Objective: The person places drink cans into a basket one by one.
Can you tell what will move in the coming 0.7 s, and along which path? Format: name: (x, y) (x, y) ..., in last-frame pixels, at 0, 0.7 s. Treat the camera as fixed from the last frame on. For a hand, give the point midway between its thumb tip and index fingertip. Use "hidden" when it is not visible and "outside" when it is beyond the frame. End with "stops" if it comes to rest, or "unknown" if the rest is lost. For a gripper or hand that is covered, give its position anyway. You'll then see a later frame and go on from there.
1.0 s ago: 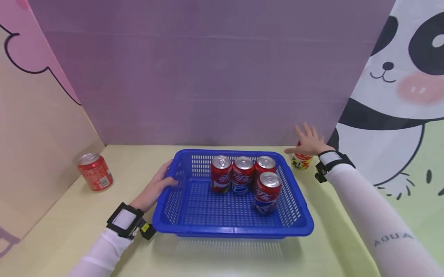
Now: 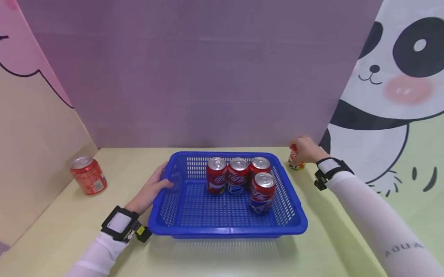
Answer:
red cola can with yellow and black pattern: (297, 158) (276, 126)
right hand: (291, 155) (272, 125)

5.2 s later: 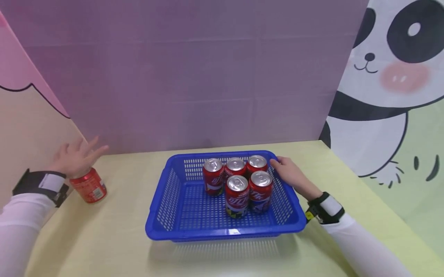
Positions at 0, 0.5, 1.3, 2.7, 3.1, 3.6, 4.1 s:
red cola can with white markings: (89, 185) (89, 185) (90, 188) (158, 155) (207, 181) (214, 191) (214, 197)
left hand: (103, 141) (108, 154) (104, 184) (166, 161) (213, 183) (221, 194) (225, 193)

